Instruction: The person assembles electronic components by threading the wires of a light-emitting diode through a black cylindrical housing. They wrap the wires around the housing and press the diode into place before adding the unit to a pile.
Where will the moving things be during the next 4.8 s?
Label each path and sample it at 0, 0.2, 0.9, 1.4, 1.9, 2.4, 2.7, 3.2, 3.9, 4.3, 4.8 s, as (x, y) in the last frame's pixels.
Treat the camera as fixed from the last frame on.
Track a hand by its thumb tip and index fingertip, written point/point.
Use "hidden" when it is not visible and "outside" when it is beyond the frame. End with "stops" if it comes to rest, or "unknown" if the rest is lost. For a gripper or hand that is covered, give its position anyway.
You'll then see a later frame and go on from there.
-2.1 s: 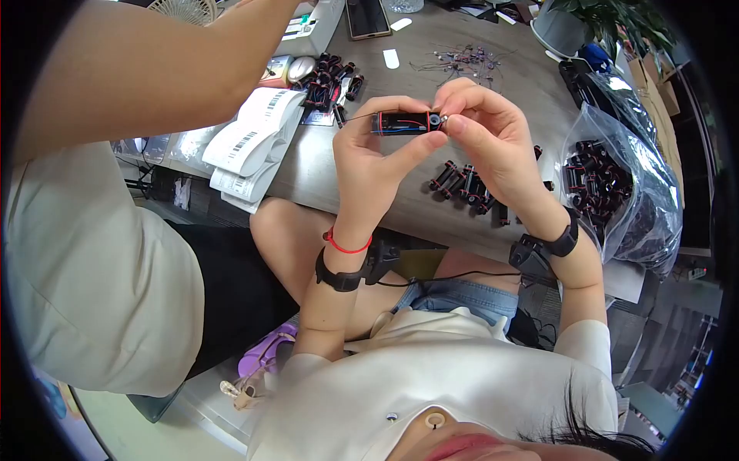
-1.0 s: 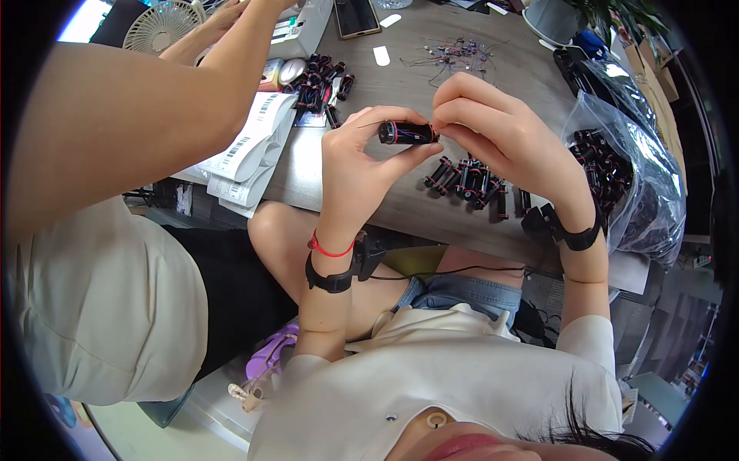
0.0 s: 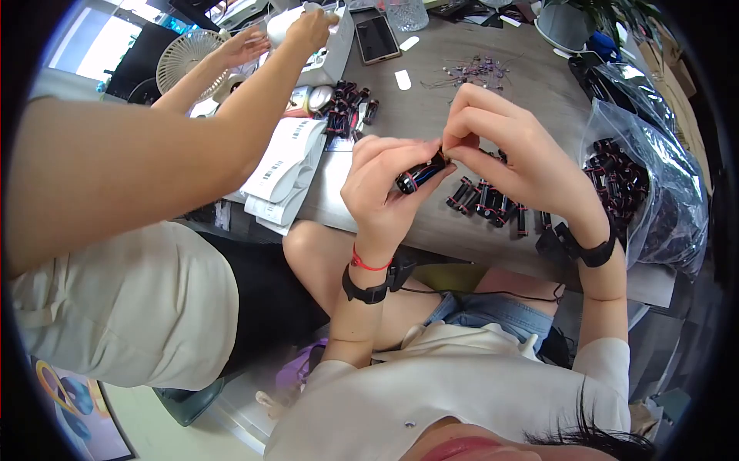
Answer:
black cylindrical housing with wired diode: (421, 172) (429, 168) (413, 182) (418, 183) (428, 164) (426, 151) (427, 147) (438, 153) (427, 146) (337, 129) hidden
left hand: (442, 165)/(427, 149) (449, 158)/(435, 144) (446, 169)/(417, 156) (454, 170)/(426, 158) (452, 159)/(435, 141) (432, 147)/(427, 127) (432, 148)/(426, 121) (439, 156)/(432, 129) (429, 156)/(417, 132) (346, 138)/(342, 126) (416, 163)/(410, 139)
right hand: (458, 155)/(460, 146) (458, 146)/(462, 137) (440, 173)/(438, 173) (448, 171)/(450, 171) (458, 161)/(465, 153) (452, 148)/(458, 143) (453, 148)/(455, 144) (458, 151)/(474, 153) (436, 145)/(452, 158) (497, 91)/(498, 85) (506, 107)/(502, 98)

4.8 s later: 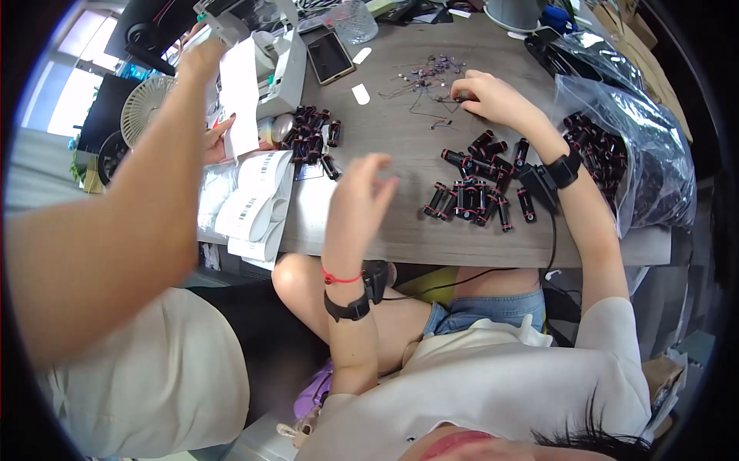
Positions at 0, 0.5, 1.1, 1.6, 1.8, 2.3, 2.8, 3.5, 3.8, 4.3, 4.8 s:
black cylindrical housing: (435, 199) (440, 199) (392, 157) (349, 128) (311, 137) (346, 137) (363, 148) (348, 151) (369, 145) (335, 166) (328, 191)
light-emitting diode with thin wires: (458, 99) (468, 99) (462, 65) (375, 135) (342, 146) (379, 151) (387, 162) (378, 155) (450, 150) (418, 137) (376, 161)
left hand: (386, 181)/(376, 157) (440, 220)/(435, 186) (405, 180)/(390, 142) (366, 156)/(373, 136) (335, 158)/(343, 144) (376, 159)/(376, 151) (373, 171)/(363, 130) (381, 162)/(346, 120) (382, 151)/(360, 125) (355, 168)/(322, 134) (365, 184)/(337, 147)
right hand: (468, 103)/(463, 95) (478, 97)/(477, 91) (465, 66)/(462, 62) (406, 140)/(388, 128) (382, 160)/(359, 156) (401, 159)/(390, 145) (415, 154)/(409, 144) (418, 161)/(410, 146) (450, 154)/(447, 127) (430, 155)/(426, 129) (396, 180)/(394, 162)

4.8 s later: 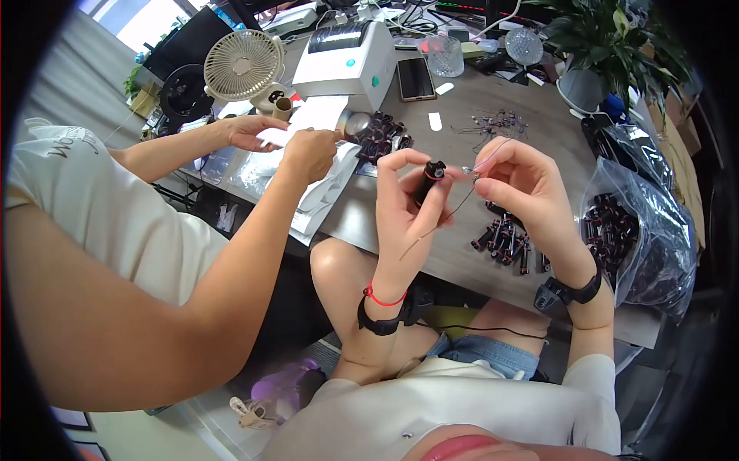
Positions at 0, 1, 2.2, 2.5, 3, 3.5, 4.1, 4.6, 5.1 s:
black cylindrical housing: (430, 181) (455, 199) (460, 201) (451, 193) (451, 208) (453, 217) (454, 216) (445, 207) (455, 215)
light-emitting diode with thin wires: (470, 173) (450, 190) (448, 209) (439, 199) (441, 193) (446, 204) (447, 206) (439, 197) (431, 207)
left hand: (447, 189)/(435, 153) (461, 198)/(463, 163) (464, 206)/(464, 178) (455, 198)/(455, 172) (466, 207)/(465, 187) (467, 218)/(469, 210) (472, 219)/(473, 212) (462, 203)/(465, 202) (466, 228)/(474, 196)
right hand: (479, 192)/(482, 178) (479, 193)/(479, 184) (482, 205)/(480, 198) (465, 198)/(464, 189) (479, 201)/(475, 193) (484, 210)/(485, 204) (489, 212)/(491, 205) (480, 204)/(482, 197) (486, 209)/(482, 198)

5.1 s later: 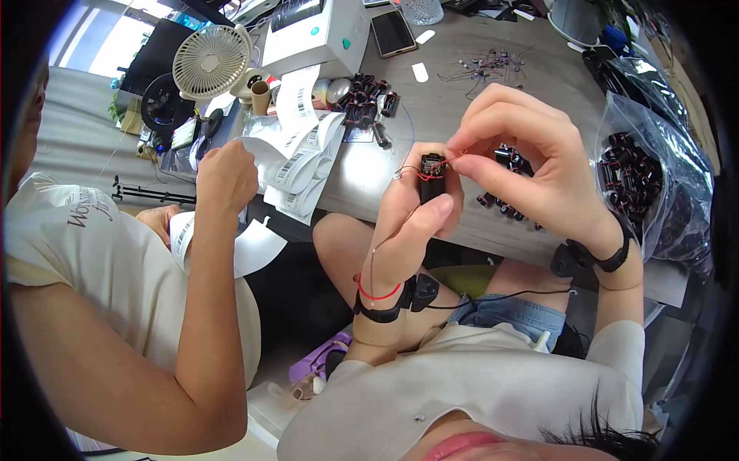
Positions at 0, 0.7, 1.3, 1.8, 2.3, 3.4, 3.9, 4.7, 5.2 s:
black cylindrical housing: (432, 179) (435, 190) (432, 179) (443, 151) (448, 149) (411, 147) (424, 151) (420, 137) (407, 134)
light-emitting diode with thin wires: (398, 175) (399, 194) (419, 177) (440, 166) (441, 161) (419, 159) (426, 166) (418, 145) (413, 153)
left hand: (445, 194)/(455, 151) (418, 173)/(457, 161) (409, 167)/(433, 149) (424, 156)/(427, 128) (435, 165)/(433, 131) (420, 154)/(402, 129) (431, 159)/(419, 143) (415, 143)/(402, 124) (395, 143)/(401, 125)
right hand: (468, 167)/(460, 155) (458, 185)/(446, 181) (457, 169)/(448, 157) (466, 163)/(471, 148) (471, 151)/(473, 137) (464, 141)/(444, 137) (453, 148)/(441, 128) (448, 145)/(445, 121) (450, 174)/(429, 160)

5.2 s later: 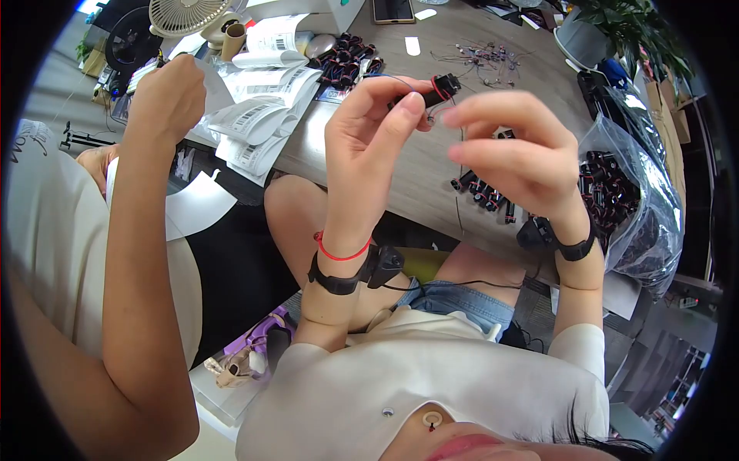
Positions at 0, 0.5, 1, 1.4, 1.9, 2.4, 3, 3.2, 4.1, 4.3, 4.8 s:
black cylindrical housing: (428, 95) (467, 120) (473, 152) (475, 170) (468, 164) (477, 163) (465, 138) (445, 125) (427, 114) stops
light-emitting diode with thin wires: (430, 116) (493, 128) (473, 165) (480, 186) (481, 181) (486, 183) (480, 162) (483, 140) (459, 124) (457, 127) (436, 138)
left hand: (413, 101)/(422, 84) (459, 128)/(465, 109) (452, 155)/(463, 147) (461, 177)/(474, 171) (453, 170)/(471, 165) (460, 169)/(470, 160) (447, 145)/(458, 135) (438, 131)/(442, 126) (415, 117)/(410, 110) (414, 116)/(409, 111) (405, 106)/(405, 102)
right hand: (470, 148)/(459, 127) (550, 105)/(541, 93) (524, 193)/(534, 176) (526, 194)/(534, 180) (518, 189)/(531, 178) (504, 181)/(491, 142) (491, 162)/(482, 122) (492, 143)/(489, 123) (470, 136)/(474, 136) (467, 135)/(474, 135) (446, 142)/(455, 135)

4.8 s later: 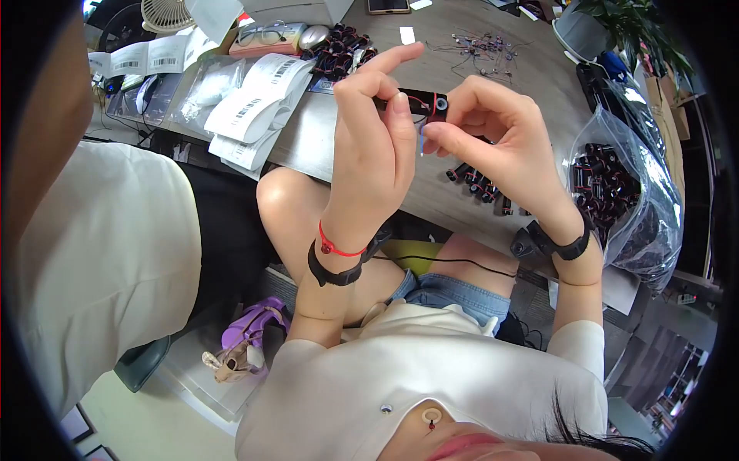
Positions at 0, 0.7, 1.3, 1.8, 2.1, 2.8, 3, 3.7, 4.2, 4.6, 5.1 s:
black cylindrical housing: (415, 104) (446, 87) (443, 92) (460, 107) (446, 89) (433, 90) (434, 91) (448, 106) (430, 97) (411, 106) (415, 119)
light-emitting diode with thin wires: (426, 128) (447, 107) (449, 111) (478, 106) (492, 94) (475, 100) (474, 100) (474, 123) (450, 122) (427, 132) (435, 123)
left hand: (392, 96)/(393, 92) (364, 78)/(365, 75) (419, 106)/(430, 70) (458, 119)/(466, 89) (434, 108)/(444, 81) (422, 108)/(437, 91) (423, 110)/(438, 93) (432, 119)/(435, 107) (425, 105)/(420, 98) (391, 89)/(385, 84) (395, 93)/(384, 86)
right hand: (437, 133)/(446, 125) (460, 111)/(460, 75) (452, 109)/(455, 72) (476, 101)/(487, 80) (509, 90)/(513, 73) (497, 98)/(484, 80) (490, 99)/(488, 86) (485, 117)/(470, 87) (463, 118)/(457, 85) (441, 133)/(436, 98) (445, 131)/(442, 113)

